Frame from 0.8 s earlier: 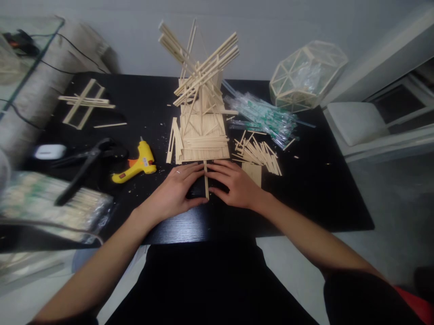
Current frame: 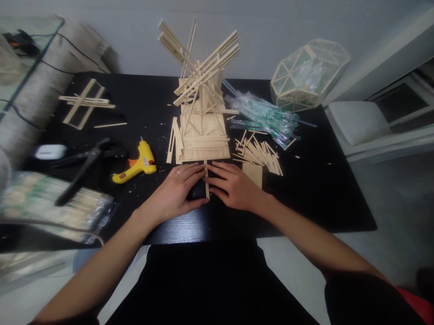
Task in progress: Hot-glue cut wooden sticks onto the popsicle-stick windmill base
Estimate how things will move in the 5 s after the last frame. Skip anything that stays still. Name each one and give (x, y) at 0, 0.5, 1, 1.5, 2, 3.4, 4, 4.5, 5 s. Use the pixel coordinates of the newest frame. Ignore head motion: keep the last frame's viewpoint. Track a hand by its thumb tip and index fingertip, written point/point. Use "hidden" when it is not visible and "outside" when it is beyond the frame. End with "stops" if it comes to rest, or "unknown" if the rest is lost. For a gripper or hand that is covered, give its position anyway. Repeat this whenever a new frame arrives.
yellow hot glue gun: (141, 162) (141, 162) (141, 162) (141, 162) (141, 162) (140, 158) (173, 163) (181, 160) (181, 161)
left hand: (208, 199)/(210, 172) (208, 199)/(210, 172) (207, 199)/(210, 173) (206, 198)/(209, 173) (207, 198)/(209, 173) (137, 169)/(131, 156) (180, 168)/(165, 181) (187, 165)/(173, 178) (188, 166)/(174, 177)

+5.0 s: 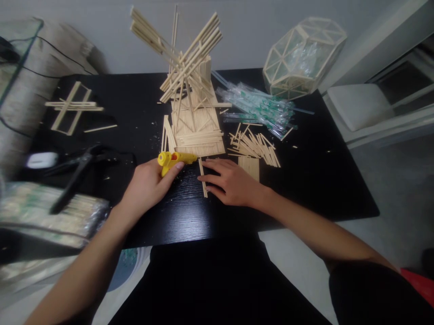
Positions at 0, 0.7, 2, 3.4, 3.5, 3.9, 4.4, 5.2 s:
yellow hot glue gun: (174, 160) (173, 160) (174, 163) (175, 169) (175, 169) (175, 169) (176, 166) (131, 162)
left hand: (181, 164)/(169, 177) (181, 166)/(166, 179) (182, 169)/(168, 179) (185, 174)/(178, 182) (186, 174)/(177, 182) (185, 175)/(174, 183) (186, 172)/(175, 180) (135, 173)/(125, 165)

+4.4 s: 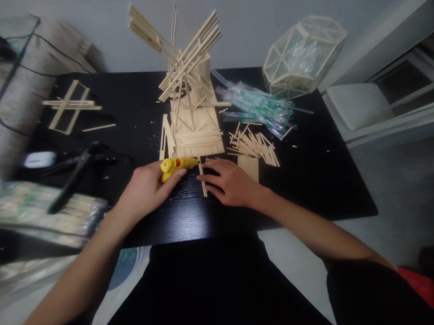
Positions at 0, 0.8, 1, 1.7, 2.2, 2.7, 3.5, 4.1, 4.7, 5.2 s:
yellow hot glue gun: (175, 165) (129, 162) (134, 161) stops
left hand: (185, 172)/(174, 179) (134, 172)/(124, 164) (135, 174)/(128, 162) (204, 198)/(201, 171) stops
right hand: (208, 185)/(197, 179) (208, 185)/(198, 179) (207, 185)/(198, 179) (208, 184)/(200, 173) (208, 185)/(198, 167) stops

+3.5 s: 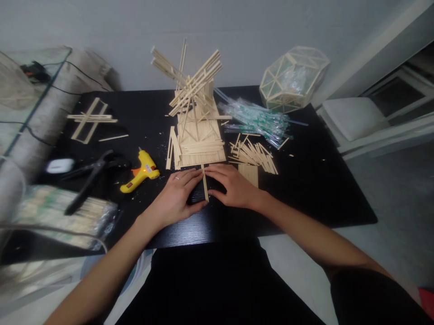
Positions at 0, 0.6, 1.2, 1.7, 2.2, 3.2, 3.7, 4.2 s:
left hand: (206, 201)/(207, 175) (205, 200)/(206, 176) (206, 200)/(205, 176) (206, 201)/(206, 176) (206, 201)/(205, 177) (204, 189)/(195, 194) (194, 194)/(192, 196) (196, 201)/(194, 204)
right hand: (210, 191)/(200, 173) (210, 191)/(201, 174) (209, 190)/(200, 174) (209, 191)/(200, 174) (209, 191)/(200, 174) (215, 177)/(214, 178) (219, 172)/(218, 174) (222, 167)/(221, 167)

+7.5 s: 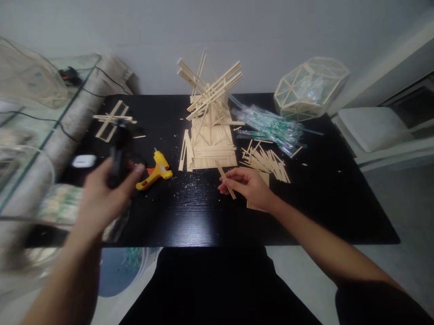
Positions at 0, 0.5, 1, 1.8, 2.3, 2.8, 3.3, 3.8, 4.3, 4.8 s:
pair of short wooden sticks: (226, 181) (221, 188) (227, 196) (233, 200) (234, 193) (235, 193) (235, 193) (239, 199) stops
black hand cutter: (119, 157) (198, 156) (196, 161) (199, 165) (197, 171) (210, 185) (209, 185) (212, 188) stops
left hand: (141, 170)/(132, 172) (216, 174)/(212, 177) (220, 180)/(214, 182) (222, 186)/(221, 184) (204, 182)/(202, 175) (200, 193)/(203, 182) (199, 195)/(204, 182) (199, 196)/(206, 189) (195, 196)/(200, 196) (194, 195)/(200, 194)
right hand: (221, 182)/(221, 182) (218, 190)/(219, 191) (223, 184)/(216, 192) (225, 192)/(223, 196) (227, 189)/(225, 190) (226, 191)/(227, 190) (228, 192)/(228, 192) (230, 197)/(229, 196) (230, 195)/(229, 195) (231, 193)/(229, 194)

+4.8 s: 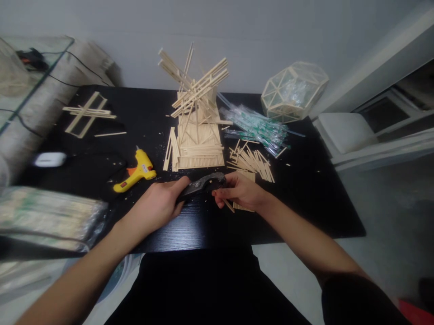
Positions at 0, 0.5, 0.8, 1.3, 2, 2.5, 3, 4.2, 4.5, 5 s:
pair of short wooden sticks: (225, 200) (224, 201) (223, 200) (220, 193) (218, 183) (218, 184) (216, 189) (203, 188) stops
black hand cutter: (197, 187) (196, 187) (194, 186) (176, 176) (106, 159) (70, 174) (77, 173) stops
left hand: (179, 197)/(185, 195) (180, 195)/(186, 188) (183, 193)/(184, 187) (184, 183)/(176, 184) (128, 168)/(105, 164) (103, 175)/(71, 178) unknown
right hand: (216, 194)/(215, 195) (215, 194)/(215, 196) (216, 194)/(216, 194) (210, 191)/(212, 191) (211, 183)/(212, 181) (210, 182)/(210, 177) (207, 187)/(207, 182) (208, 188)/(202, 190) stops

